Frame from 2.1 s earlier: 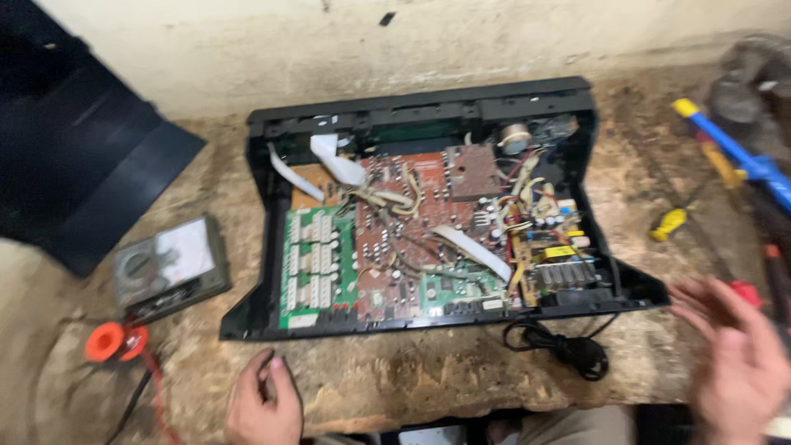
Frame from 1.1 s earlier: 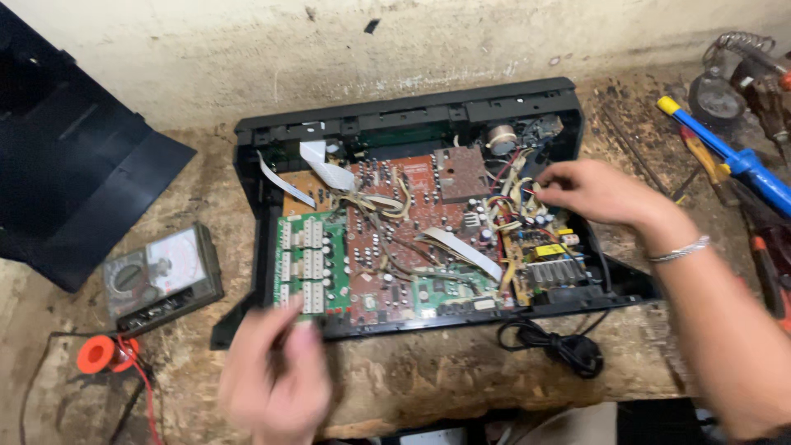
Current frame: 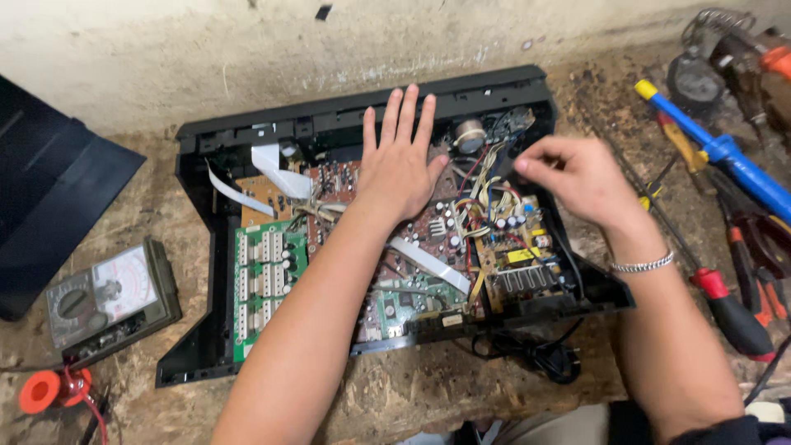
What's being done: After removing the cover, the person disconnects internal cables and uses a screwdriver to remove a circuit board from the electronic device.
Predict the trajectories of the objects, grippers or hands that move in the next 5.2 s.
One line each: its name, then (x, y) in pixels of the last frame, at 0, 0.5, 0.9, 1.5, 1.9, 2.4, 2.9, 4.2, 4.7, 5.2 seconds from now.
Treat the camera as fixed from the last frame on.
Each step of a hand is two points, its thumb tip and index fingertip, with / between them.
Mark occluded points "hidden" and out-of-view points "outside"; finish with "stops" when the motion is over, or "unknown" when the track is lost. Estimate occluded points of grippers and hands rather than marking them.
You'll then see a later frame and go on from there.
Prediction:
long screwdriver with red and black handle: (686, 253) (686, 253) (686, 253) (686, 253) (686, 253) (686, 253) (686, 253) (702, 248) (787, 288) (770, 214)
left hand: (446, 158)/(430, 100) (499, 203)/(488, 192) (481, 197)/(496, 183) (490, 199)/(482, 195) (488, 194)/(475, 191) (496, 209)/(521, 199) (493, 208)/(500, 217) (486, 204)/(482, 201) (492, 204)/(483, 204) (492, 203)/(494, 201)
right hand: (522, 164)/(517, 161) (527, 223)/(517, 226) (558, 209)/(539, 192) (560, 211)/(547, 208) (557, 208)/(546, 209) (539, 203)/(566, 217) (546, 213)/(549, 205) (673, 216)/(683, 208) (780, 245)/(768, 226) unknown

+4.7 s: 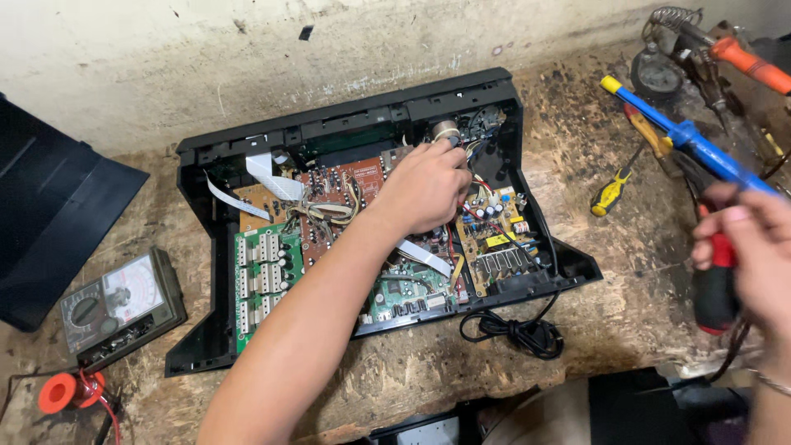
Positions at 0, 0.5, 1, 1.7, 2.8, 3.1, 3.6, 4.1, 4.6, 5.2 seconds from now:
long screwdriver with red and black handle: (719, 241) (687, 168) (643, 67) (606, 86) (603, 82) (596, 81) (591, 90) (581, 90) (577, 95) (593, 56)
left hand: (462, 190)/(456, 192) (460, 188)/(464, 187) (506, 184)/(527, 148) (523, 184)/(507, 183) (543, 165)/(532, 164) (544, 159)/(547, 137) (553, 150)/(556, 131) (561, 150)/(527, 144) (558, 145)/(559, 122) (555, 137)/(557, 112)

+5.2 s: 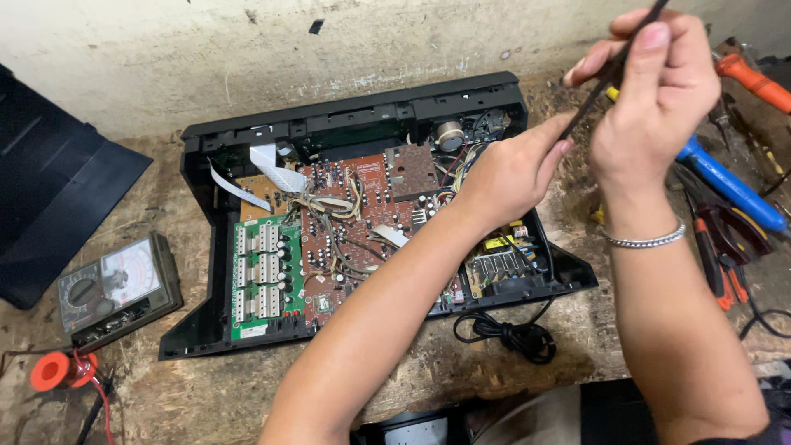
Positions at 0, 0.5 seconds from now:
right hand: (653, 29)/(625, 36) (624, 62)/(618, 25)

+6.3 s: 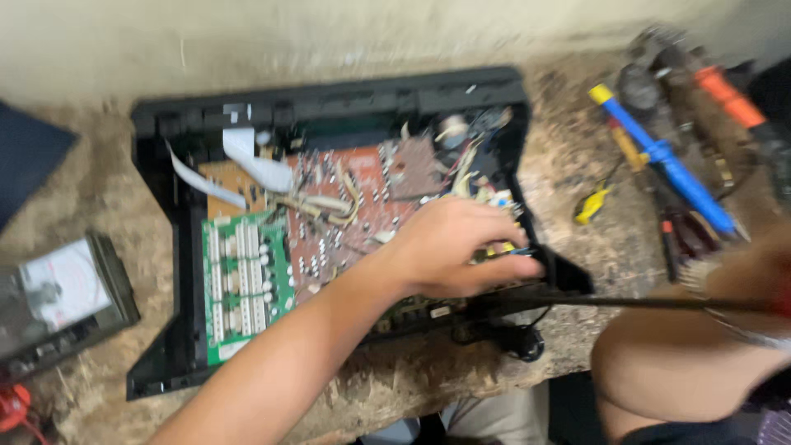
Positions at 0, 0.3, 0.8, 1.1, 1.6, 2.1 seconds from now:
long screwdriver with red and black handle: hidden outside (627, 265) (670, 248) (661, 233) (627, 217)
left hand: (532, 269)/(520, 250) (604, 318)/(600, 283) (587, 317)/(556, 314) (584, 338)/(594, 307) (560, 329)/(560, 311) (525, 323)/(521, 312)

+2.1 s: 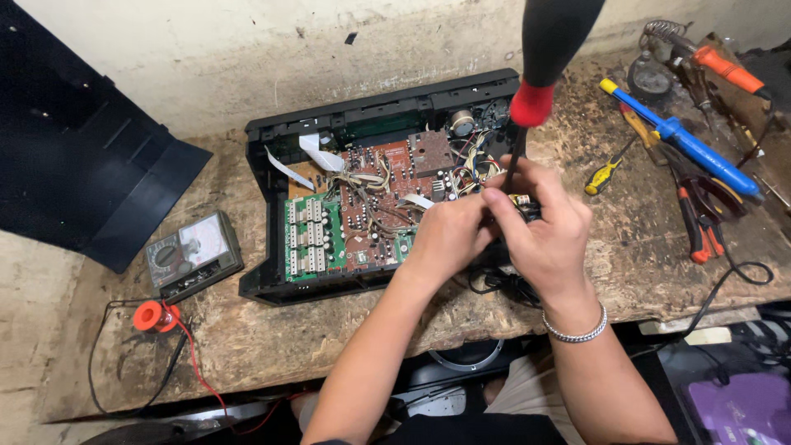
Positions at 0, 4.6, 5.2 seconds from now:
long screwdriver with red and black handle: (525, 124) hidden (569, 175)
tan power supply circuit board with green underside: (517, 200) (504, 183) (507, 189)
left hand: (492, 227)/(488, 218) (513, 192)/(510, 183) (499, 188)/(501, 179)
right hand: (496, 186)/(506, 159) (678, 75)/(677, 121) (561, 146)/(558, 129)

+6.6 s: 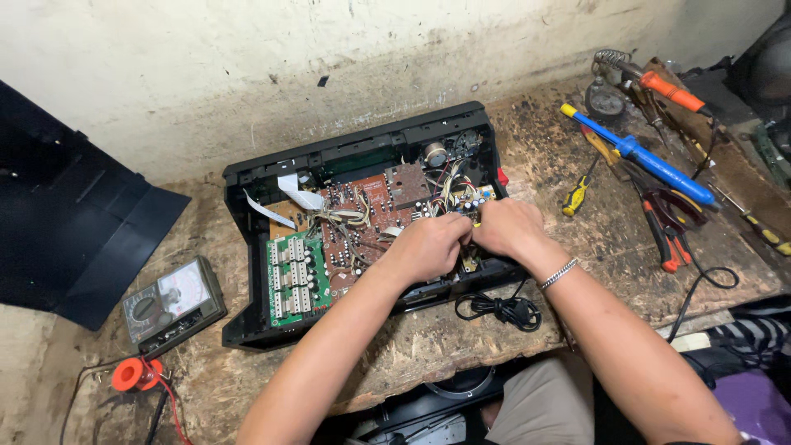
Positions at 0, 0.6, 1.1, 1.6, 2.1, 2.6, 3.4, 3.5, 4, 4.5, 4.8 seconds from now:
tan power supply circuit board with green underside: (472, 222) (477, 216) (481, 215) (482, 206) (486, 179) (465, 157) (462, 160) (463, 156) (446, 137) (420, 293) (399, 342)
left hand: (456, 242)/(462, 241) (460, 237)/(468, 234) (458, 234)/(467, 228) (457, 191)/(465, 166) (470, 148)/(466, 152) (431, 146)/(438, 145) (425, 148)/(429, 145) (427, 147)/(430, 144) (368, 149)/(378, 157) (296, 306)/(352, 339) (308, 366)/(346, 322)
right hand: (472, 224)/(481, 223) (482, 205)/(492, 209) (483, 195)/(504, 197) (476, 208)/(493, 204) (491, 196)/(507, 185) (492, 201)/(496, 195) (436, 222)/(450, 228) (434, 218)/(449, 226) (533, 204)/(480, 207) (484, 330)/(465, 304) (465, 383)/(448, 358)

